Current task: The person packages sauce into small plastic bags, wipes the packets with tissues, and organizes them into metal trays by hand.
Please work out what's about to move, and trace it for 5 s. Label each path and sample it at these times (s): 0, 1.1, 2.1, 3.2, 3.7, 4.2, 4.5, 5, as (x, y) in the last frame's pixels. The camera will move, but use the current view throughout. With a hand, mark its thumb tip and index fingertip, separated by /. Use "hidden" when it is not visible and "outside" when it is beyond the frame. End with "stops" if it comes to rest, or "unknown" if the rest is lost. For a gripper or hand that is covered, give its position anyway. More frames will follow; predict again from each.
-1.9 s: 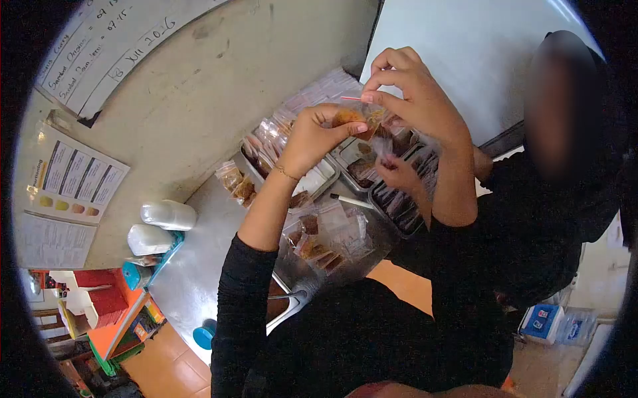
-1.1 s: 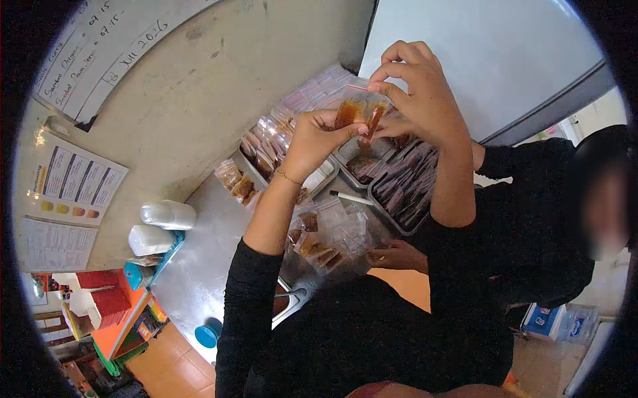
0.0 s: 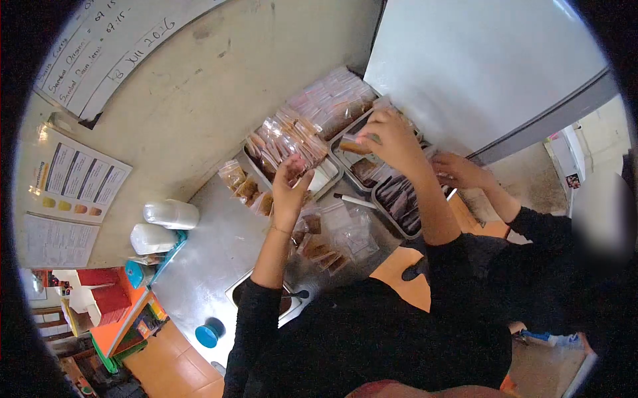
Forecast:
small clear bag of brown sauce: hidden (364, 168) (343, 185) (313, 168) hidden hidden hidden hidden
small clear bag of brown sauce: hidden hidden hidden hidden hidden (372, 176) (384, 166) (422, 191)
left hand: (313, 173)/(299, 155) (297, 226)/(295, 215) (355, 200)/(356, 185) (270, 367)/(257, 363) (340, 351)/(327, 352) (355, 302)/(342, 300) (365, 259)/(351, 253) (422, 196)/(418, 189)
right hand: (363, 140)/(364, 137) (369, 170)/(368, 160) (346, 176)/(347, 171) (324, 166)/(325, 163) (352, 170)/(350, 164) (378, 171)/(377, 168) (385, 158)/(382, 154) (424, 175)/(415, 167)

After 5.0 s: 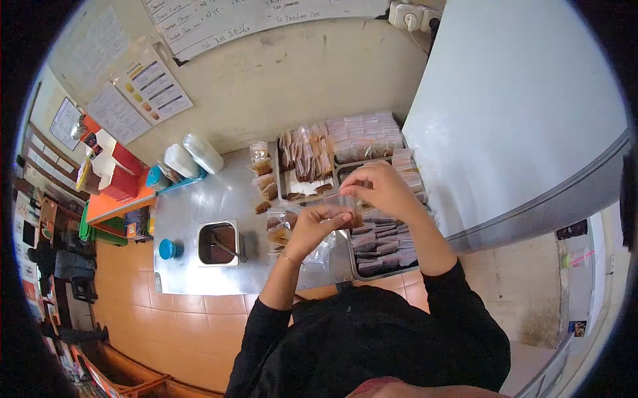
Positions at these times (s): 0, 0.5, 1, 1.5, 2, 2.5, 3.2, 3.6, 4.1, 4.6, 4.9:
small clear bag of brown sauce: (346, 210) (332, 202) (313, 166) hidden hidden hidden hidden hidden hidden hidden hidden
sauce-smeared clear zip bag: hidden hidden hidden (361, 208) (361, 193) (334, 198) (330, 179) (337, 182) (339, 177) stops
left hand: (347, 217)/(352, 213) (334, 218)/(336, 212) (302, 258)/(299, 247) (288, 266)/(283, 257) (301, 257)/(296, 246) (343, 205)/(346, 197) (332, 200)/(322, 183) (331, 197)/(328, 189) (343, 197)/(341, 187) (335, 196)/(333, 186) (334, 197)/(330, 186)
right hand: (345, 192)/(346, 185) (336, 183)/(337, 179) (321, 163)/(323, 160) (365, 216)/(365, 204) (368, 191)/(370, 188) (339, 188)/(339, 185) (329, 173)/(349, 168) (333, 172)/(350, 161) (337, 167)/(369, 157) (338, 159)/(374, 150) (341, 156)/(372, 151)

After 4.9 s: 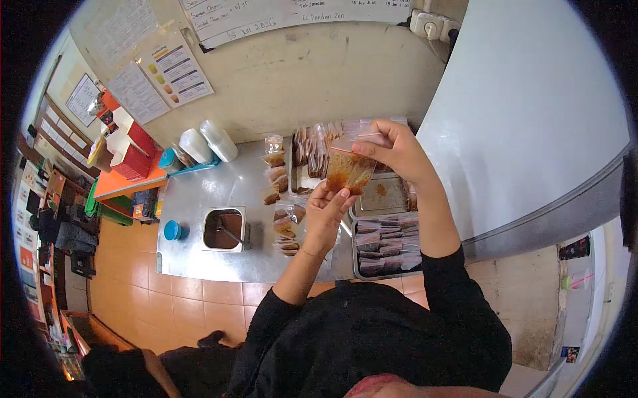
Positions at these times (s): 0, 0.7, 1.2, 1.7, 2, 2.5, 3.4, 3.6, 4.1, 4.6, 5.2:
sauce-smeared clear zip bag: (350, 169) (321, 175) (296, 208) (262, 175) (245, 178) (218, 176) (212, 168) stops
small clear bag of brown sauce: hidden (380, 181) (375, 194) (370, 206) (370, 206) (370, 206) hidden hidden hidden hidden hidden
white paper tissue: hidden hidden hidden hidden hidden (269, 246) (269, 246) (269, 246) (337, 246) (237, 220) (188, 237)
left hand: (344, 190)/(341, 179) (317, 193)/(310, 182) (294, 226)/(287, 214) (199, 279)/(185, 275) (161, 286)/(152, 284) (161, 291)/(151, 289) (160, 257)/(150, 253) (170, 237)/(157, 228) (210, 235)/(202, 216) (241, 242)/(235, 202) (205, 248)/(194, 192)
right hand: (354, 149)/(384, 147) (371, 176)/(381, 175) (302, 191)/(304, 181) (254, 172)/(257, 167) (233, 176)/(236, 173) (208, 174)/(210, 172) (198, 195)/(200, 187) (201, 228)/(199, 216) (332, 261)/(342, 256) (254, 239)/(260, 234) (229, 255)/(216, 244)

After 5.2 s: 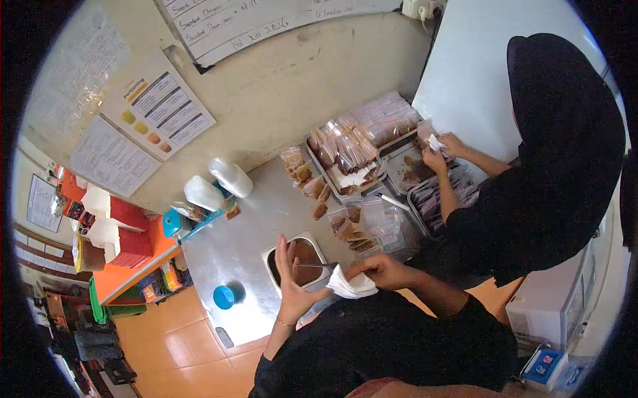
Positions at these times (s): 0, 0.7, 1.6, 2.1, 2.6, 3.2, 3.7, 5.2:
white paper tissue: (351, 284) (299, 246) (297, 279) (303, 273) (326, 263) (342, 237) (405, 153) (404, 151)
left hand: (333, 288)/(283, 238) (306, 251)/(299, 238) (306, 270)/(305, 261) (314, 264)/(316, 260) (328, 265)/(329, 250) (345, 248)/(329, 228) (247, 294)/(237, 288) (281, 295)/(269, 290)
right hand: (361, 279)/(343, 277) (320, 258)/(309, 246) (322, 279)/(301, 260) (323, 277)/(303, 265) (339, 266)/(333, 257) (350, 243)/(339, 230) (404, 150)/(409, 144) (405, 159)/(402, 150)

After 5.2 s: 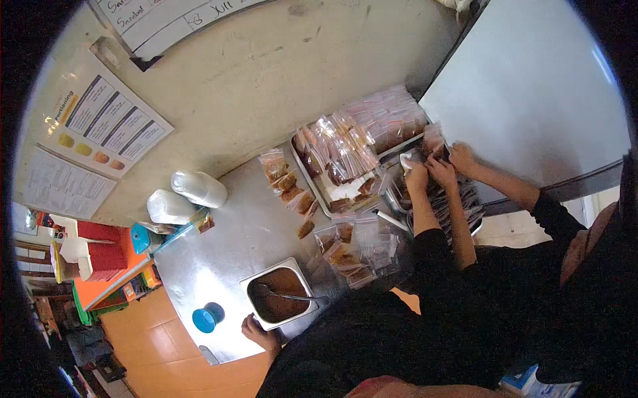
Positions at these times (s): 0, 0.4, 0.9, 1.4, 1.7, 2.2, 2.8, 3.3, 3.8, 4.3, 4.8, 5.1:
white paper tissue: (409, 161) (397, 169) (408, 160) (358, 196) (301, 250) (293, 259) (304, 263) (295, 278) (316, 289) (311, 290) (305, 291) (312, 286)
left hand: (264, 320)/(251, 315) (265, 320)/(252, 315) (263, 320)/(251, 315) (260, 311)/(248, 305) (303, 284)/(287, 266) (277, 287)/(274, 273) (287, 290)/(283, 284) (294, 296)/(276, 294) (318, 309)/(293, 303) (309, 308)/(297, 295) (306, 302)/(278, 293) (312, 296)/(286, 288)
right hand: (407, 169)/(405, 158) (396, 171)/(397, 160) (412, 171)/(410, 160) (369, 202)/(359, 174) (318, 259)/(309, 215) (319, 273)/(311, 226) (327, 256)/(322, 226) (335, 276)/(317, 266) (334, 309)/(315, 247) (329, 306)/(307, 261) (321, 303)/(311, 260) (321, 298)/(310, 272)

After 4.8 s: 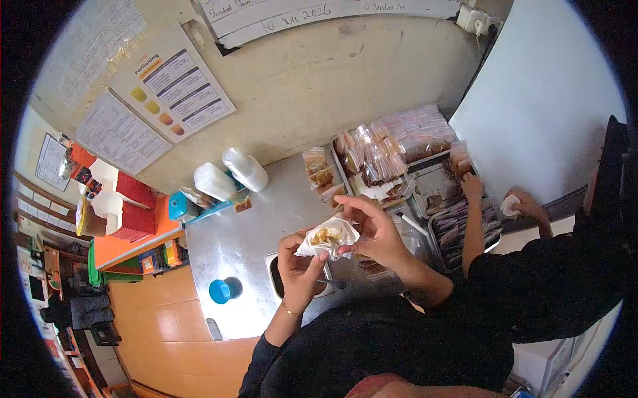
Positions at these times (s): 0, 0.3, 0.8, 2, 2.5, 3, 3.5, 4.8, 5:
white paper tissue: (328, 239) (334, 240) (326, 230) (424, 172) (421, 189) (421, 169) (370, 190) (340, 208) (345, 211)
left hand: (327, 253)/(304, 239) (332, 253)/(312, 239) (323, 238)/(311, 230) (254, 271)/(243, 261) (253, 306)/(244, 299) (256, 301)/(247, 298) stops
right hand: (340, 249)/(338, 210) (340, 253)/(335, 224) (346, 251)/(347, 208) (425, 177)/(432, 164) (424, 190)/(424, 190) (424, 172)/(427, 164) (373, 199)/(369, 183) (346, 213)/(347, 203) (352, 215)/(353, 205)

